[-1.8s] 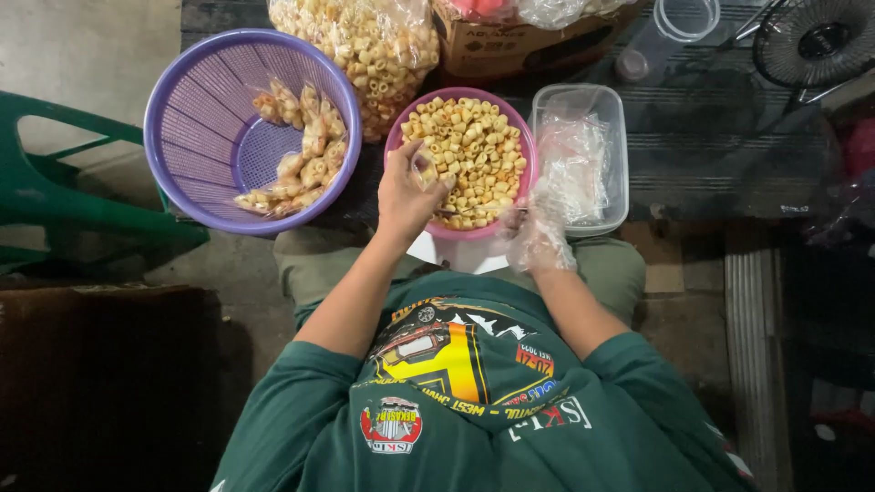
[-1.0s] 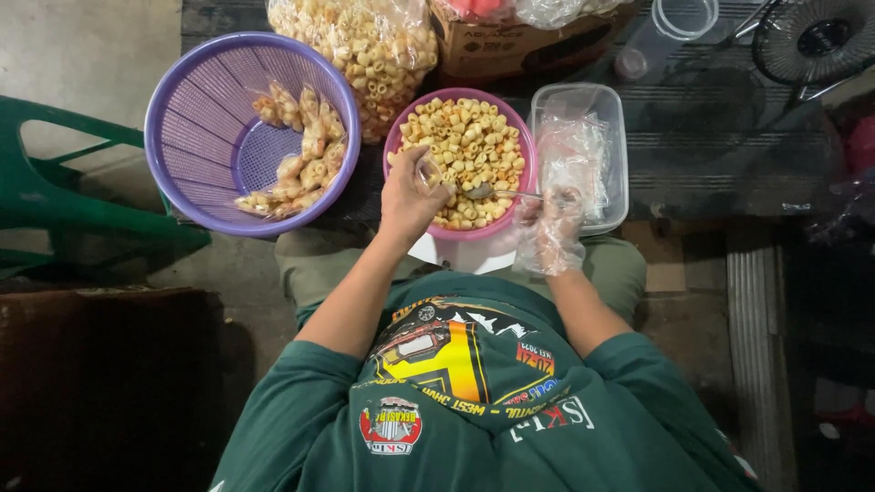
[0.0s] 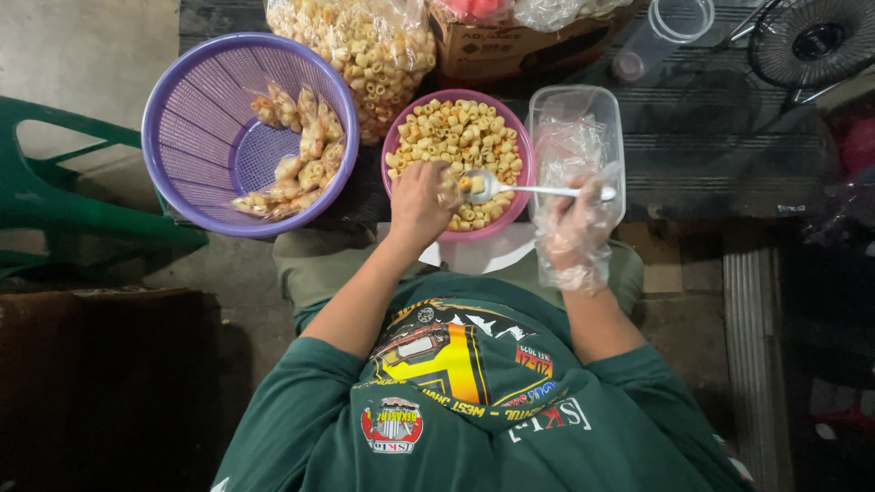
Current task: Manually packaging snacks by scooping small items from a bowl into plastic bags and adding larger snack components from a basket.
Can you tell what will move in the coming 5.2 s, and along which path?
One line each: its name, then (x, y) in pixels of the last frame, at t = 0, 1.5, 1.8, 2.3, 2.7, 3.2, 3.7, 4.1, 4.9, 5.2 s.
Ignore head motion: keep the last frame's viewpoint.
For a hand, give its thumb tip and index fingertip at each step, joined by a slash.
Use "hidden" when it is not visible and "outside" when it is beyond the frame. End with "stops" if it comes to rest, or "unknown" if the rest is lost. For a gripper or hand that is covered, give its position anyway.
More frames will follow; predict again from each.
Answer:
metal spoon: (533, 190) (511, 146) (493, 158) (516, 193) (522, 195) (529, 191) (529, 201) (516, 198) (529, 194) (537, 188)
small clear snack bag: (448, 187) (424, 176) (424, 175) (427, 173) (432, 177) (451, 189) (434, 178) (434, 176) (437, 183) (451, 189)
left hand: (461, 198)/(445, 168) (447, 190)/(423, 156) (446, 189)/(424, 158) (450, 188)/(426, 154) (451, 190)/(428, 153) (449, 205)/(446, 169) (452, 189)/(431, 152) (453, 190)/(431, 153) (453, 194)/(435, 158) (460, 202)/(449, 167)
right hand: (593, 173)/(567, 182) (510, 172)/(516, 178) (502, 190)/(502, 190) (537, 189)/(529, 190) (561, 193)/(548, 193) (579, 167)/(555, 179) (572, 171)/(553, 192) (538, 185)/(537, 193) (591, 184)/(560, 188) (608, 172)/(574, 181)

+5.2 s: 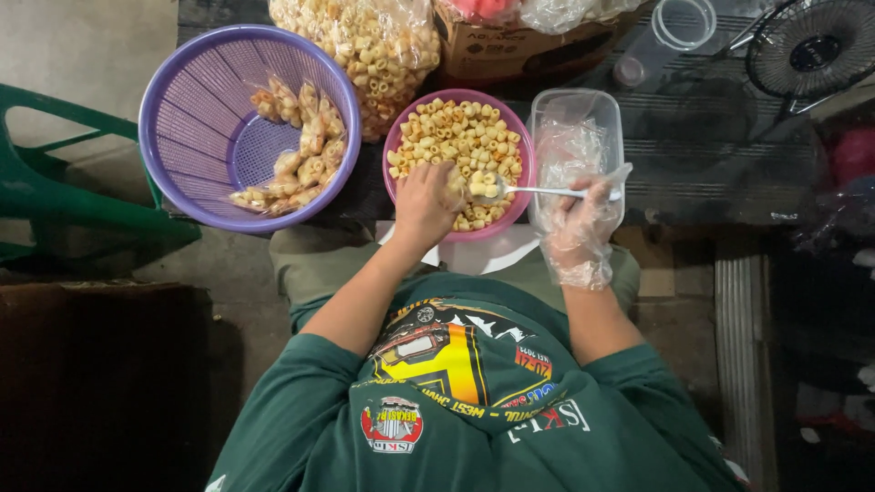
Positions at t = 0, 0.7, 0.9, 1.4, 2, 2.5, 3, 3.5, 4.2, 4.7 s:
metal spoon: (540, 190) (539, 192) (511, 212) (515, 193) (532, 192) (519, 198) (518, 206) (515, 198) (545, 190) (500, 200)
small clear snack bag: (453, 189) (433, 175) (429, 169) (426, 173) (439, 179) (457, 194) (420, 168) (422, 169) (445, 180) (457, 197)
left hand: (460, 202)/(451, 166) (453, 178)/(430, 142) (446, 177)/(427, 145) (449, 181)/(426, 149) (452, 190)/(434, 155) (464, 210)/(456, 167) (437, 169)/(416, 140) (443, 177)/(417, 143) (460, 195)/(444, 156) (467, 206)/(459, 164)
right hand: (611, 175)/(577, 183) (596, 165)/(565, 183) (546, 183)/(533, 196) (553, 189)/(541, 189) (580, 187)/(558, 190) (543, 181)/(526, 201) (558, 179)/(546, 202) (548, 183)/(537, 201) (599, 183)/(578, 188) (535, 195)/(536, 210)

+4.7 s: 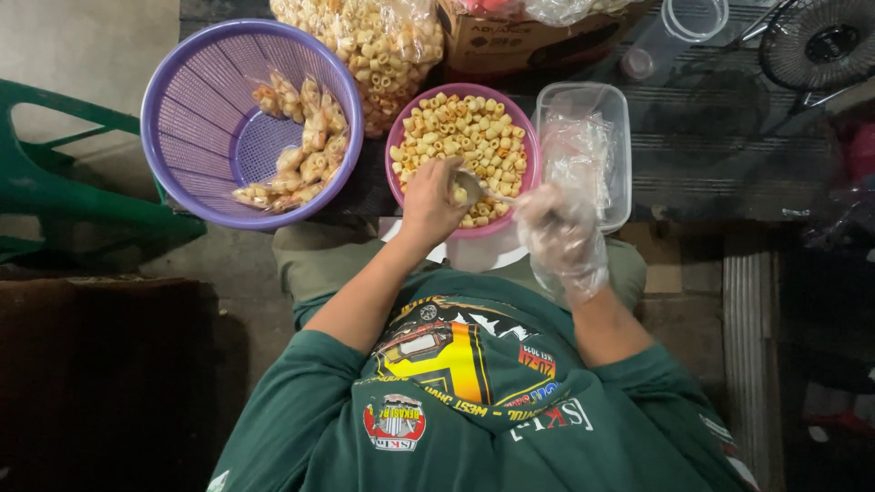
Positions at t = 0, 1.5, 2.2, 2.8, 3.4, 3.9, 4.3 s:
metal spoon: (503, 198) (539, 192) (542, 192) (507, 192) (517, 190) (495, 210) (495, 210)
small clear snack bag: (459, 194) (441, 175) (444, 179) (455, 193) (440, 197) (442, 193) (477, 222)
left hand: (470, 203)/(461, 161) (459, 186)/(439, 149) (460, 194)/(443, 153) (468, 205)/(459, 166) (432, 168)/(449, 157) (432, 164)/(446, 157) (472, 194)/(487, 152)
right hand: (539, 194)/(539, 208) (580, 190)/(565, 192) (587, 188)/(562, 192) (600, 191)/(600, 188) (536, 205)/(523, 214) (501, 256)/(507, 213) (513, 203)/(516, 196)

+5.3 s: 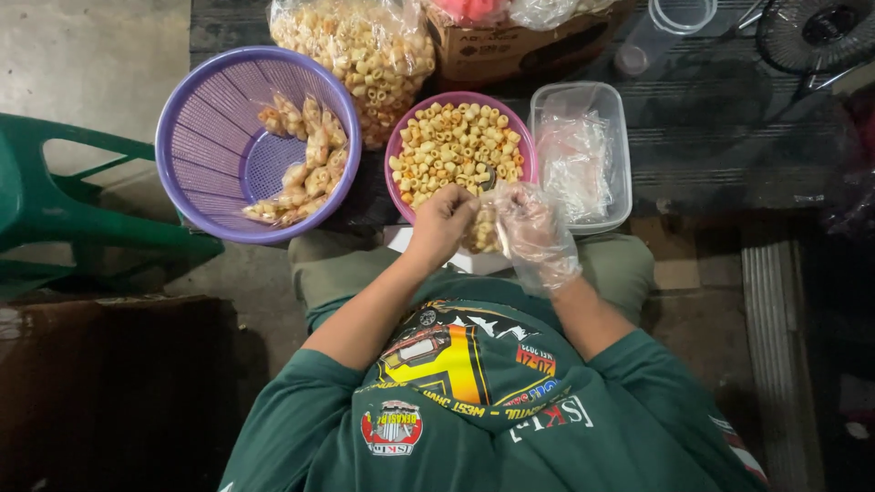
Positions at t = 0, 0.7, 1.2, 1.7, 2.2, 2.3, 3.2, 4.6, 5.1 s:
small clear snack bag: (481, 225) (470, 217) (323, 145) (285, 144) (299, 160) (299, 159) (302, 152) (296, 141) (296, 141)
left hand: (473, 203)/(475, 204) (473, 205)/(468, 201) (309, 132)/(312, 139) (265, 141)/(264, 129) (296, 155)/(289, 156) (307, 150)/(284, 134) (296, 131)/(291, 141) (407, 130)/(404, 118) (471, 184)/(476, 173)
right hand: (484, 204)/(488, 203) (493, 197)/(499, 194) (524, 191)/(515, 195) (544, 196)/(543, 202) (552, 186)/(540, 190) (555, 186)/(542, 190) (559, 184)/(550, 189) (583, 169)/(599, 158) (583, 180)/(582, 163)

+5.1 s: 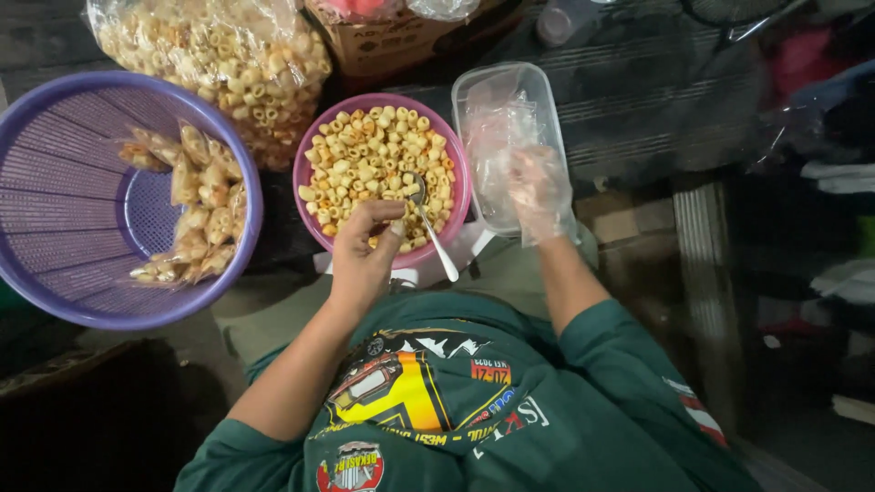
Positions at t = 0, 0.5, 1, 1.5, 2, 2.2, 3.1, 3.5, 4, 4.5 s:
metal spoon: (431, 230) (431, 230) (431, 230) (431, 230) (431, 230) (431, 230) (431, 230) (426, 232) (466, 185) (476, 208)
small clear snack bag: hidden (513, 167) (433, 222) (406, 231) (428, 255) (430, 255) (406, 244) (355, 229) (363, 232) (374, 221)
left hand: (397, 225)/(401, 212) (414, 231)/(415, 217) (464, 243)/(430, 177) (436, 235)/(405, 210) (437, 276)/(430, 244) (435, 279)/(429, 254) (423, 261)/(413, 237) (383, 235)/(358, 214) (393, 236)/(365, 215) (394, 228)/(368, 210)
right hand: (519, 175)/(516, 157) (504, 173)/(516, 144) (440, 246)/(439, 220) (439, 262)/(433, 242) (444, 251)/(438, 246) (443, 253)/(441, 251) (441, 254)/(431, 238) (428, 282)/(429, 241) (509, 179)/(502, 180) (558, 200)/(528, 201)

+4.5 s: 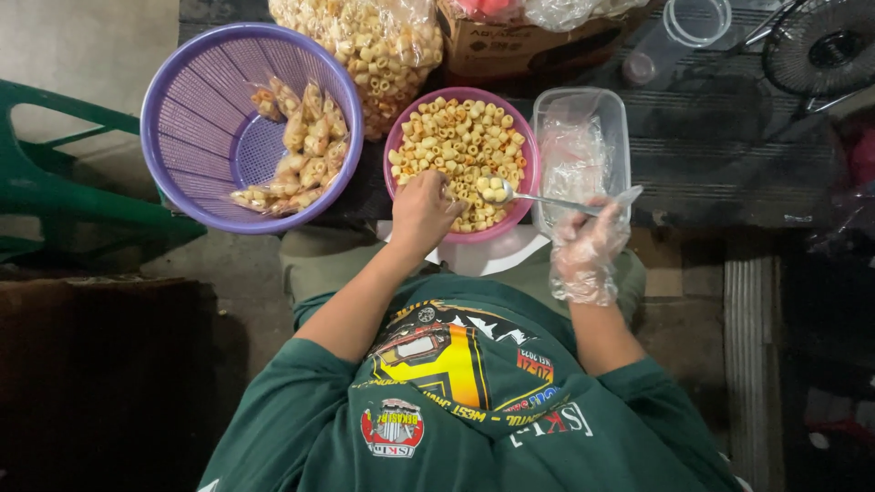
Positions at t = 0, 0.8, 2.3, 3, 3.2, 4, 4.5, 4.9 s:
metal spoon: (544, 200) (526, 195) (538, 187) (516, 194) (502, 196) (521, 202) (524, 198) (533, 195)
small clear snack bag: (447, 195) (460, 207) (436, 190) (424, 186) (426, 187) (419, 186) (424, 189) (436, 194)
left hand: (463, 207)/(445, 184) (474, 218)/(462, 183) (451, 181)/(443, 161) (440, 177)/(429, 166) (445, 179)/(434, 168) (440, 184)/(424, 174) (448, 192)/(431, 178) (467, 203)/(440, 186)
right hand: (624, 202)/(594, 200) (561, 178)/(555, 190) (573, 181)/(572, 190) (529, 206)/(535, 205) (514, 193)/(509, 204) (552, 199)/(546, 203) (557, 195)/(550, 197) (605, 186)/(578, 192)

